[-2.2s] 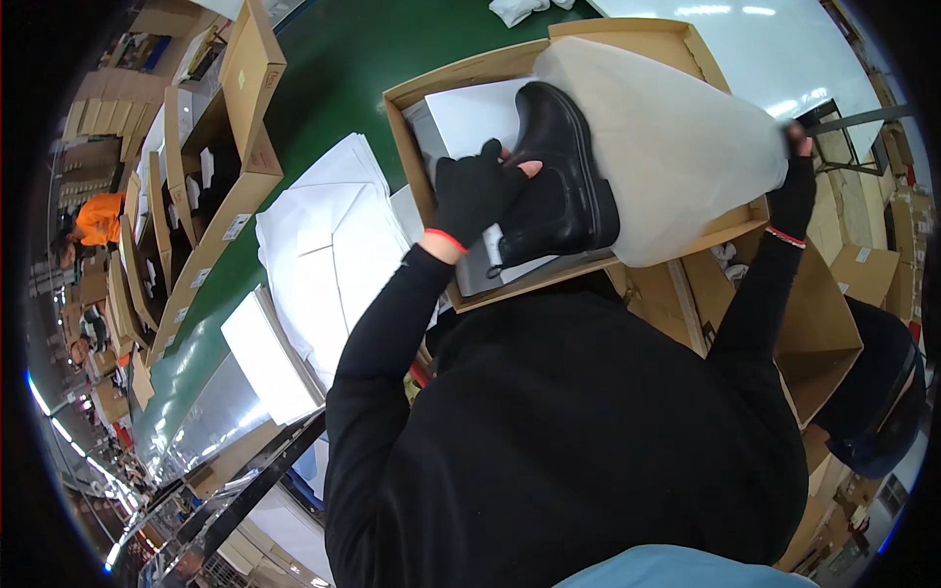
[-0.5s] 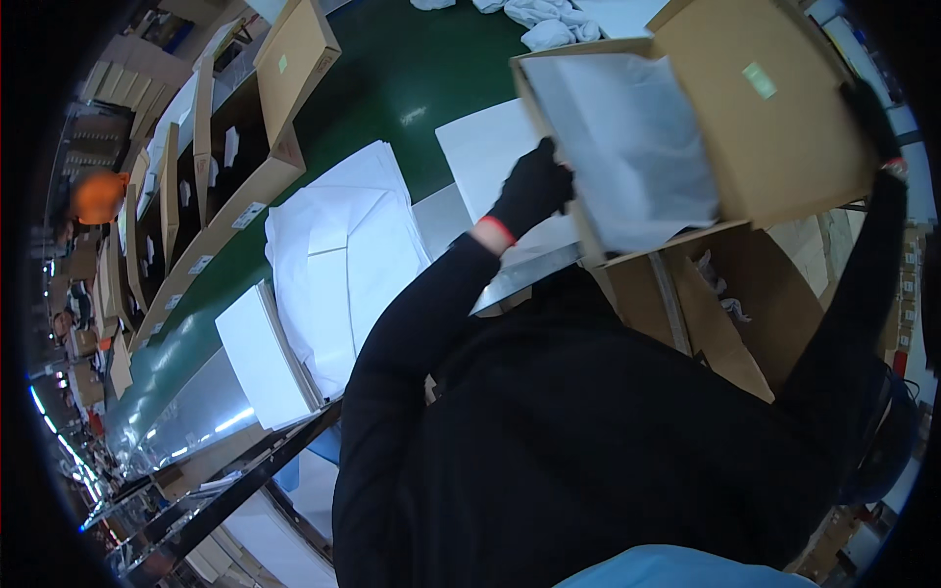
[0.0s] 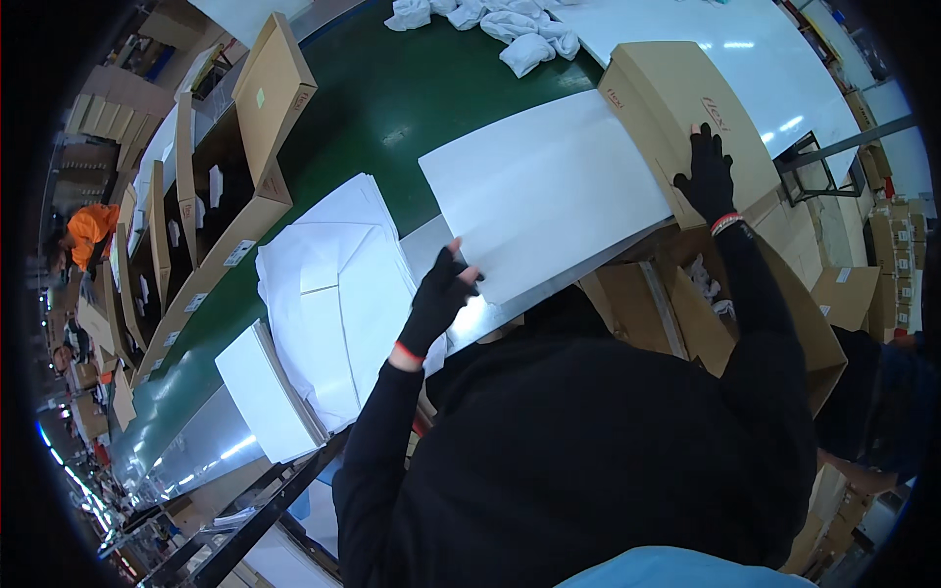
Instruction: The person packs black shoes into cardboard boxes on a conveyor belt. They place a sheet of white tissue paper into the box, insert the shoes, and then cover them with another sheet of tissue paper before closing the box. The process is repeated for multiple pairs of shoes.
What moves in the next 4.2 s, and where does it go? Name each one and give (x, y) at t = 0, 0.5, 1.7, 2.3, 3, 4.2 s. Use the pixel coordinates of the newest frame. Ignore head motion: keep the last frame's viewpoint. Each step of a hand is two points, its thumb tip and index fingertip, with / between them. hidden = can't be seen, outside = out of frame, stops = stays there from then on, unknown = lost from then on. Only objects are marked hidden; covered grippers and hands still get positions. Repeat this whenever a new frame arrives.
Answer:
brown cardboard shoebox: (688, 129) (706, 87) (721, 81) (721, 81) hidden hidden
brown cardboard shoebox: (247, 169) (247, 169) (310, 112) (494, 174) (527, 154) (527, 154)
black ankle boot: hidden hidden (279, 132) (279, 132) (451, 191) (278, 373)
black ankle boot: hidden hidden (307, 95) (307, 95) (514, 172) (521, 125)
left hand: (473, 270)/(459, 240) (337, 320)/(305, 311) (352, 332)/(320, 323) (345, 326)/(320, 319) (479, 203)/(438, 166) (325, 365)/(290, 352)
right hand: (678, 173)/(695, 125) (651, 75)/(661, 40) (361, 86)/(353, 84) (599, 214)/(578, 198) (506, 147)/(515, 141) (562, 88)/(553, 80)

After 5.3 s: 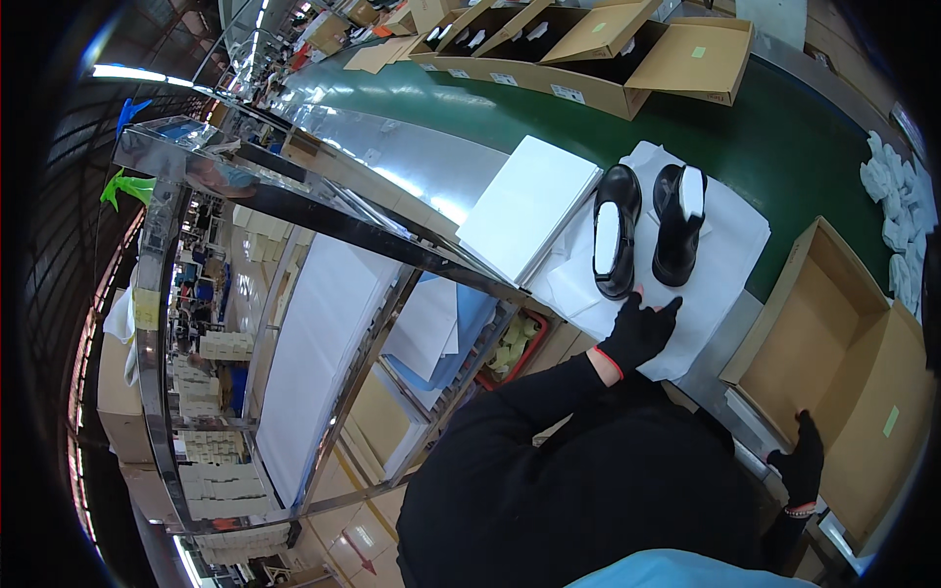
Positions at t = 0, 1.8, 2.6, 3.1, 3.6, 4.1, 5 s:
brown cardboard shoebox: (831, 367) (830, 401) (833, 395) (822, 409) stops
translucent tissue sheet: (316, 353) (324, 351) (328, 319) (502, 314) (693, 343) (741, 388) (760, 390)
translucent tissue sheet: hidden hidden hidden hidden (333, 363) (333, 363) (330, 320)
left hand: (642, 284)/(672, 300) (334, 265)/(339, 259) (332, 257)/(326, 246) (717, 479)/(735, 470) (581, 265)/(562, 210) (578, 342)/(582, 338) (379, 200)/(367, 190)
right hand: (781, 452)/(801, 412) (764, 438)/(777, 415) (786, 424)/(807, 396) (760, 391)/(779, 343) unknown

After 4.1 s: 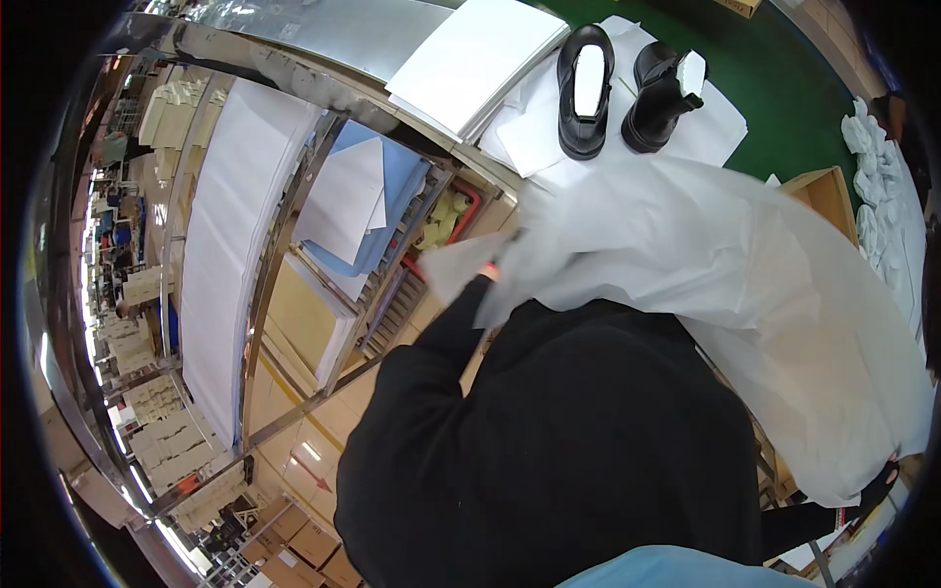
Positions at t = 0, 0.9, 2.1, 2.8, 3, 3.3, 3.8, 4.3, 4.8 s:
translucent tissue sheet: (706, 279) (739, 283) (789, 282) (773, 298) (811, 308) (812, 312) (785, 296) (795, 333) (788, 330)
translucent tissue sheet: (235, 250) (235, 209) (281, 152) stops
left hand: (534, 206)/(536, 203) (295, 58)/(282, 50) (761, 62)/(776, 62) (744, 225)/(764, 191) (743, 243)/(762, 204) (742, 257)/(760, 218) (735, 267)/(745, 227) (744, 269)/(751, 237) (732, 273)/(737, 244)
right hand: (860, 389)/(873, 369) (783, 337)/(791, 309) (832, 493)/(840, 482) (812, 535)/(820, 528) (860, 493)/(869, 492) (869, 244)/(880, 237) (816, 197)/(838, 182) (755, 323)/(798, 268) (766, 305)/(800, 271)

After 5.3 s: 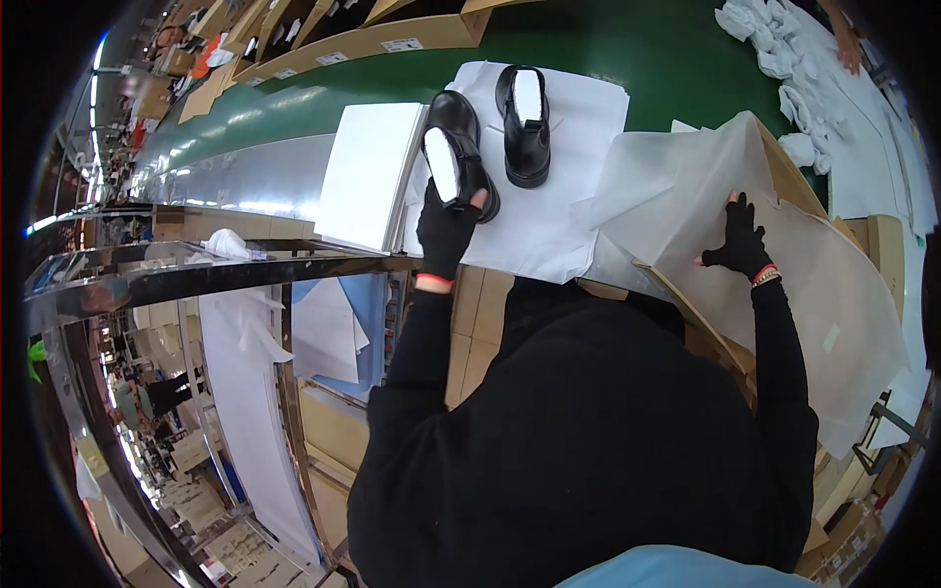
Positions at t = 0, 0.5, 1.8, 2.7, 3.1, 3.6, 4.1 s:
brown cardboard shoebox: (750, 265) (750, 265) (750, 265) (770, 273) (772, 274) (762, 274) (761, 268)
black ankle boot: (457, 154) (420, 219) (725, 208) hidden hidden hidden hidden
translucent tissue sheet: (743, 257) (750, 267) (782, 278) (799, 286) (780, 282) (779, 290) (788, 283)
left hand: (482, 201)/(441, 179) (294, 196)/(335, 164) (643, 222)/(635, 182) (699, 318)/(722, 275) (692, 319)/(708, 287) (392, 141)/(365, 133) (339, 190)/(316, 190)
right hand: (703, 263)/(737, 192) (729, 230)/(721, 181) (756, 209)/(731, 192) (864, 275)/(888, 269) (764, 244)/(796, 213) (780, 289)/(798, 255) (681, 304)/(669, 271)

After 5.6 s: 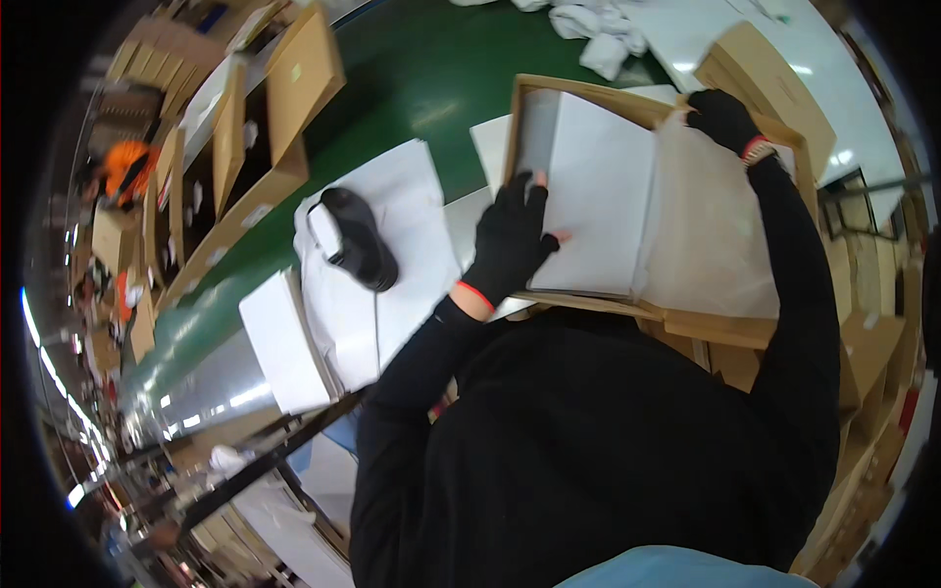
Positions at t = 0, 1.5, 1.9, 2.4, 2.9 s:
brown cardboard shoebox: (632, 206) (632, 206) (632, 206) (640, 210) (595, 232)
black ankle boot: (353, 240) (626, 236) hidden hidden hidden
translucent tissue sheet: (698, 213) (728, 225) (603, 220) (583, 222) (583, 222)
white paper sheet: (595, 198) (587, 160) hidden hidden hidden
left hand: (562, 231)/(542, 163) (609, 239)/(597, 207) (532, 223)/(518, 155) (524, 263)/(492, 210) (455, 244)/(494, 226)
right hand: (687, 116)/(689, 101) (699, 253)/(743, 171) (534, 241)/(538, 145) (742, 146)/(794, 133) (774, 258)/(707, 211)

